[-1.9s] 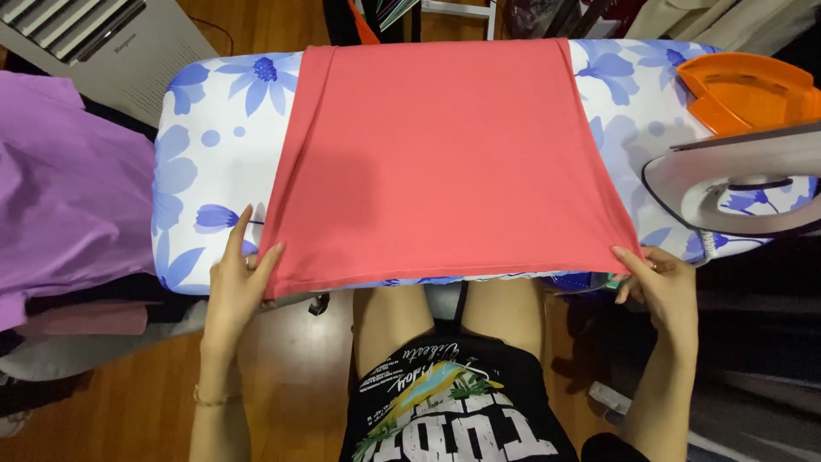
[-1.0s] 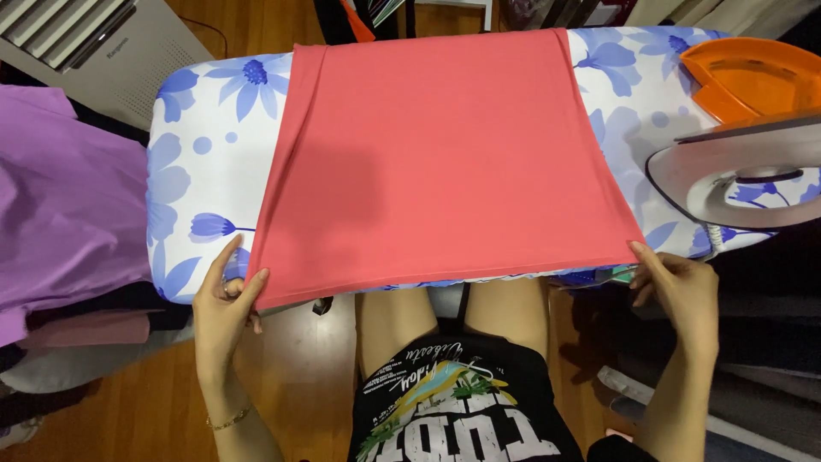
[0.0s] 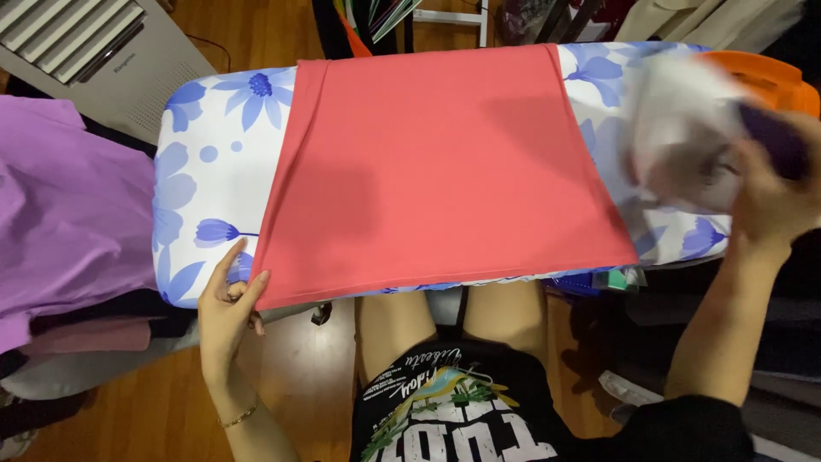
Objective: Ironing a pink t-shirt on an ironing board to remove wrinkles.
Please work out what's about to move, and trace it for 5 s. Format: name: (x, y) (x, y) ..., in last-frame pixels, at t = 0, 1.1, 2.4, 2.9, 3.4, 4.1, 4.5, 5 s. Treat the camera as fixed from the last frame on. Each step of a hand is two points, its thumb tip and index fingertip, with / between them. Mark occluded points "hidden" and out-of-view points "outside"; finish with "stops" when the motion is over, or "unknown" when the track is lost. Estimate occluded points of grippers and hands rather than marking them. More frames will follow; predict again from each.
pink t-shirt: (436, 172) (433, 174) (429, 169) (425, 174) (427, 170) (431, 173) (423, 157) (428, 159)
white and purple steam iron: (712, 135) (538, 113) (481, 227) (497, 102) (540, 221) (566, 180) (466, 201) (424, 225)
left hand: (264, 274)/(245, 240) (262, 276)/(244, 244) (258, 278)/(240, 250) (259, 274)/(245, 244) (259, 274)/(245, 244) (256, 276)/(240, 249) (258, 258)/(237, 237) (286, 123)/(291, 98)
right hand: (731, 146)/(763, 121) (475, 97)/(542, 86) (416, 237)/(461, 208) (433, 72)/(489, 62) (479, 231)/(537, 207) (508, 151)/(567, 148) (408, 220)/(444, 182) (366, 250)/(390, 206)

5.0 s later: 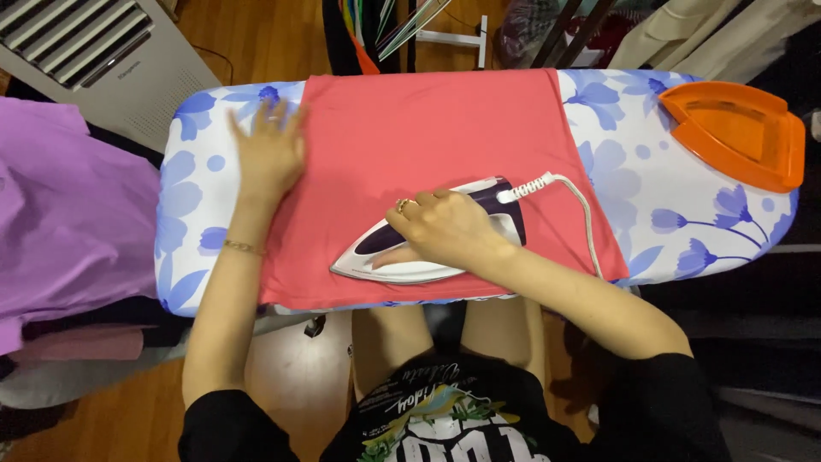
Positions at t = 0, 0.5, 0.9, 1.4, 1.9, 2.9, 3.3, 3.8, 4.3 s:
pink t-shirt: (436, 173) (448, 191) (471, 182) (470, 188) (447, 183) (455, 199) (455, 190) (458, 191) (446, 220)
white and purple steam iron: (436, 239) (401, 173) (383, 193) (378, 196) (411, 270) (424, 143) (538, 136) (581, 258) (580, 268)
left hand: (298, 134)/(304, 109) (282, 198)/(272, 200) (274, 270)/(262, 281) (263, 276)/(258, 298) (260, 280)/(251, 302) (265, 290)/(254, 315) (236, 286)/(228, 312) (250, 284)/(237, 306) (262, 278)/(250, 280)
right hand: (378, 263)/(403, 219) (359, 143)/(375, 134) (330, 186)/(346, 158) (314, 189)/(345, 169) (350, 304)/(373, 264) (363, 131)/(407, 105) (477, 119)/(534, 104) (557, 256)/(565, 241) (536, 274)/(580, 255)

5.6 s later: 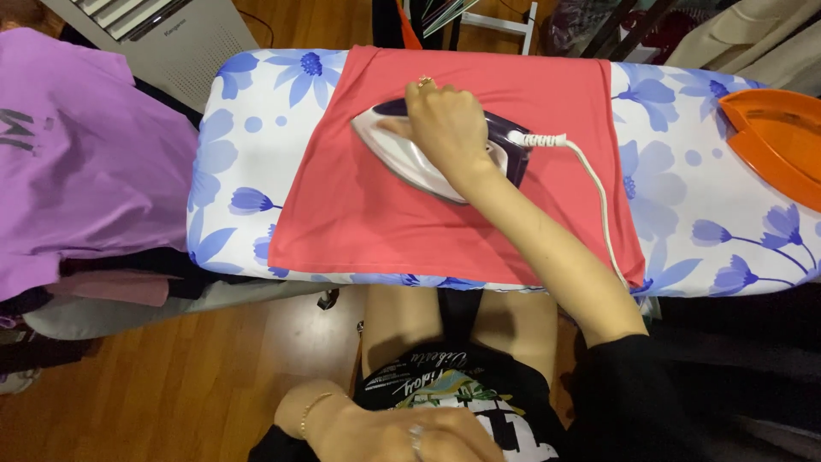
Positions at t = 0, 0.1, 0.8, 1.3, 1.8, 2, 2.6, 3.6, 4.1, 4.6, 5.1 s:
pink t-shirt: (455, 208) (455, 208) (503, 175) (496, 176) (467, 166) (466, 169) (459, 176) (464, 170) stops
white and purple steam iron: (443, 148) (433, 159) (414, 145) (410, 143) (402, 246) (462, 250) (512, 142) (604, 228) (680, 308) (781, 218) (779, 222)
left hand: outside (430, 455)/(447, 440) (284, 236)/(271, 263) (274, 240)/(265, 270) (271, 240)/(261, 268) (274, 242)/(261, 271) (286, 261)/(259, 277) (270, 253)/(250, 276) (271, 252)/(254, 274) stops
right hand: (377, 130)/(427, 109) (368, 151)/(417, 126) (359, 109)/(388, 84) (351, 109)/(377, 99) (334, 262)/(369, 233) (398, 256)/(439, 236) (455, 113)/(507, 103) (562, 235)/(595, 216) (678, 319)/(709, 274) (774, 237)/outside outside

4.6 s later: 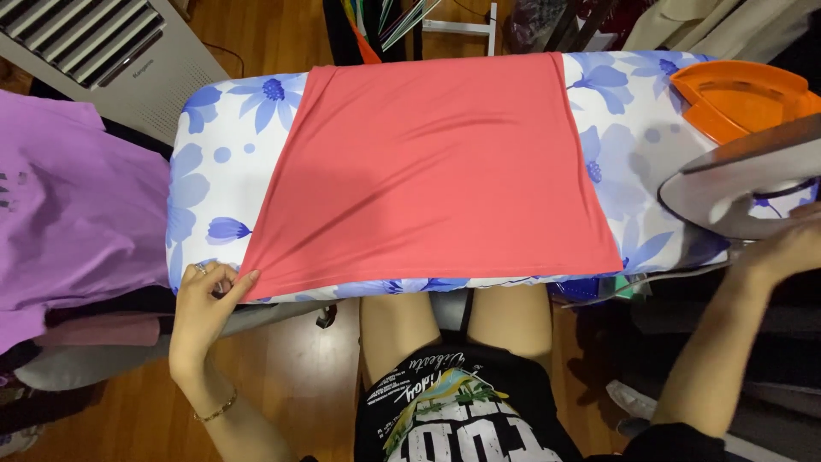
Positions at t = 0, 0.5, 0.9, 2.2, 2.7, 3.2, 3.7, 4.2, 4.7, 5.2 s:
pink t-shirt: (432, 173) (432, 171) (429, 173) (452, 188) (453, 189) (459, 180) (440, 165) (446, 191) (459, 204) (449, 179)
white and purple steam iron: (750, 184) (743, 189) (743, 189) (743, 189) (743, 189) (701, 136) (492, 195) (436, 137) (418, 179) (423, 211)
left hand: (254, 275)/(240, 300) (253, 274)/(241, 299) (255, 273)/(239, 297) (279, 327)/(275, 332) (290, 249)/(288, 235) (301, 232)/(288, 223) (291, 229)/(283, 234) stops
right hand: (747, 203)/(796, 211) outside/(820, 245) (588, 235)/(598, 243) (649, 332)/(644, 321) (792, 237)/(815, 232) (720, 135)/(748, 122) (447, 202)/(483, 167) (382, 114)/(433, 98) (374, 196)/(391, 153) (380, 227)/(397, 191)

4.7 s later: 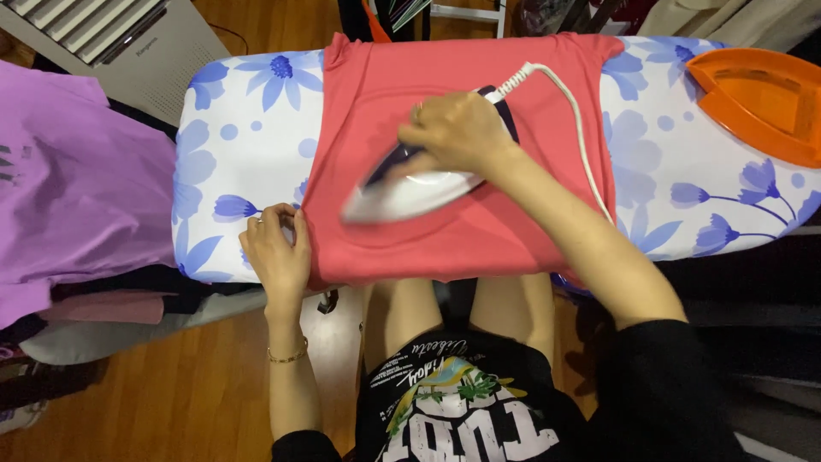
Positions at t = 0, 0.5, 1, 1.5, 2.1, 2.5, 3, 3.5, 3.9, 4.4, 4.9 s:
pink t-shirt: (472, 193) (462, 167) (458, 162) (466, 165) (459, 161) (463, 164) (449, 153) (449, 187) (454, 180) (439, 171) (453, 163)
white and purple steam iron: (434, 164) (438, 197) (570, 180) (553, 70) (589, 227) (565, 128) (503, 158) (472, 142) (430, 123) (386, 73) (421, 217)
left hand: (300, 209)/(293, 216) (299, 212)/(292, 217) (296, 217)/(294, 218) (296, 217)/(295, 219) (296, 215)/(293, 218) (297, 215)/(293, 216) (370, 146)/(376, 132) (301, 67)/(295, 54) (285, 62)/(292, 49) stops
right hand: (390, 179)/(408, 136) (396, 211)/(414, 175) (526, 182)/(589, 162) (517, 31)/(562, 19) (548, 252)/(595, 219) (521, 108)/(583, 96) (467, 169)/(499, 136) (422, 127)/(482, 112) (387, 114)/(417, 84) (319, 32)/(363, 20) (365, 245)/(417, 206)

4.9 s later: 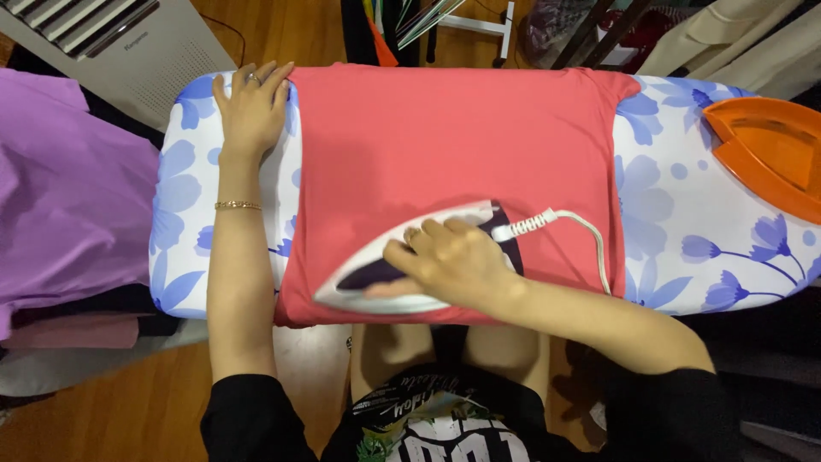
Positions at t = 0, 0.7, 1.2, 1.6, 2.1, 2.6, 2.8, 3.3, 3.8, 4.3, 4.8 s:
pink t-shirt: (455, 189) (452, 211) (450, 194) (446, 221) (455, 206) (456, 206) (454, 204) (455, 203) (460, 199) (457, 196) (452, 212)
white and purple steam iron: (423, 266) (396, 175) (456, 249) (502, 192) (439, 86) (579, 78) (578, 121) (593, 267) (578, 112) (559, 225) (543, 189)
left hand: (282, 82)/(291, 67) (282, 85)/(290, 63) (280, 84)/(290, 64) (285, 80)/(290, 60) (312, 99)/(291, 61) (300, 100)/(293, 61) stops
right hand: (362, 297)/(420, 259) (328, 160)/(384, 140) (403, 265)/(453, 232) (454, 178)/(518, 164) (391, 56)/(441, 40) (543, 39)/(603, 43) (539, 100)/(604, 93) (556, 286)/(600, 247) (534, 78)/(603, 79) (525, 220)/(574, 208) (501, 177)/(559, 157)

